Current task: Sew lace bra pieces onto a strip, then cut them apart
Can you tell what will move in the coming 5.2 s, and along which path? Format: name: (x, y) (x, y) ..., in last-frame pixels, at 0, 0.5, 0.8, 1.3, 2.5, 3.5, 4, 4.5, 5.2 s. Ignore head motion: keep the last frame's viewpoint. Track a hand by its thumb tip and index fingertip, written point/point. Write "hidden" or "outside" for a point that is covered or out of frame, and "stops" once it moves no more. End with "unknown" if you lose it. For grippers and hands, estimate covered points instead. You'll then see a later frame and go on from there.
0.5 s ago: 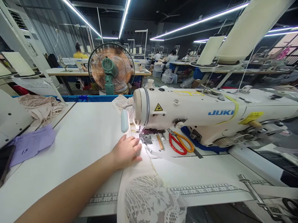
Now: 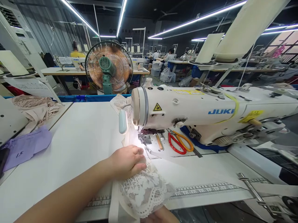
pale lace bra piece: (141, 189) (134, 189) (131, 182) (129, 179) (125, 178) (119, 161) (120, 153) (120, 150) (125, 151)
left hand: (145, 166)/(145, 163) (145, 164)/(143, 161) (144, 159)/(142, 152) (144, 156)/(140, 146) (138, 175)/(145, 166) (136, 150)/(141, 147) (133, 142)/(138, 139) (131, 153)/(130, 156) (130, 151)/(133, 145)

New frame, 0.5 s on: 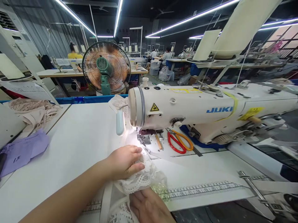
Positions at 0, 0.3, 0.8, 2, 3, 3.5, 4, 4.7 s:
pale lace bra piece: (133, 192) (130, 185) (128, 181) (124, 180) (118, 162) (119, 155) (119, 152) (124, 153)
left hand: (143, 166)/(142, 163) (142, 160)/(141, 153) (143, 157)/(139, 147) (137, 177)/(144, 167) (134, 151)/(140, 148) (132, 143)/(137, 140) (130, 154)/(128, 157) (129, 153)/(132, 146)
right hand: (146, 199)/(126, 174) (141, 187)/(125, 163) unknown

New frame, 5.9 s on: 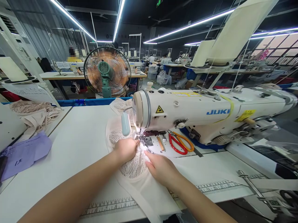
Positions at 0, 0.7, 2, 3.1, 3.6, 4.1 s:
pale lace bra piece: (128, 152) (127, 149) (132, 139) (133, 138) (129, 133) (127, 129)
left hand: (134, 146)/(138, 142) (126, 177)/(127, 146) (128, 147)/(129, 136) (140, 169)/(145, 167) (141, 161)/(143, 163) (142, 154)/(145, 154)
right hand: (148, 162)/(144, 151) (158, 172)/(147, 166) (169, 178)/(155, 172) (163, 172)/(154, 170) (161, 167)/(148, 158) (160, 169)/(144, 149)

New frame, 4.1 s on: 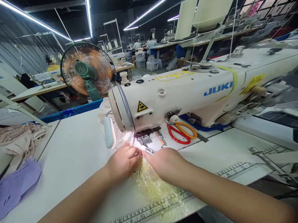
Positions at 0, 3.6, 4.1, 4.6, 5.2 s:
red and orange scissors: (180, 131) hidden outside hidden outside
pale lace bra piece: (119, 133) outside outside outside hidden
pale lace bra piece: (104, 108) (107, 120) (104, 150) (110, 157) (110, 157)
left hand: (140, 159)/(144, 157) outside unknown

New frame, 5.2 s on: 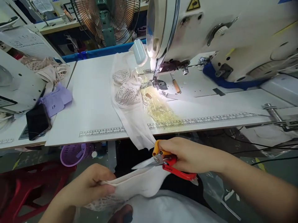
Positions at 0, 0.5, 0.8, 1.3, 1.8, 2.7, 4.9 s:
red and orange scissors: (163, 161) (150, 157) (151, 152) (147, 148) (145, 147) (182, 171) (217, 162)
pale lace bra piece: (126, 189) (135, 178) (144, 174) (144, 172) (147, 173) (146, 174) (150, 165)
left hand: (116, 186)/(111, 197) (136, 169)/(143, 158) (146, 161)/(147, 160) (143, 159)/(140, 160) (147, 158)/(146, 154) (144, 155)/(144, 160) (140, 160)/(138, 163)
right hand: (173, 161)/(166, 161) (158, 162)/(157, 156) (160, 157)/(161, 151) (158, 153)/(164, 146) (159, 154)/(162, 148) (183, 192)/(189, 178) (198, 161)/(201, 159)

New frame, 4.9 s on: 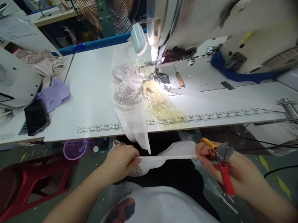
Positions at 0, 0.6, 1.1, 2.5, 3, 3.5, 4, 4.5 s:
red and orange scissors: (221, 161) (167, 174) (180, 174) (206, 163) (220, 160) (218, 161) (186, 155) (176, 154)
pale lace bra piece: (149, 162) (142, 160) (154, 159) (157, 170) (169, 175) (169, 174) (148, 160) (143, 154)
left hand: (139, 157)/(137, 160) (152, 170)/(151, 173) (159, 171)/(150, 176) (161, 161)/(165, 168) (176, 160)/(174, 168) (178, 157)/(175, 170) (145, 141)/(148, 148) (123, 156)/(133, 156)
right hand: (199, 159)/(203, 158) (172, 175)/(172, 174) (166, 172)/(168, 172) (186, 168)/(185, 163) (185, 159)/(193, 159) (185, 154)/(194, 157) (168, 164)/(172, 152) (169, 152)/(169, 151)

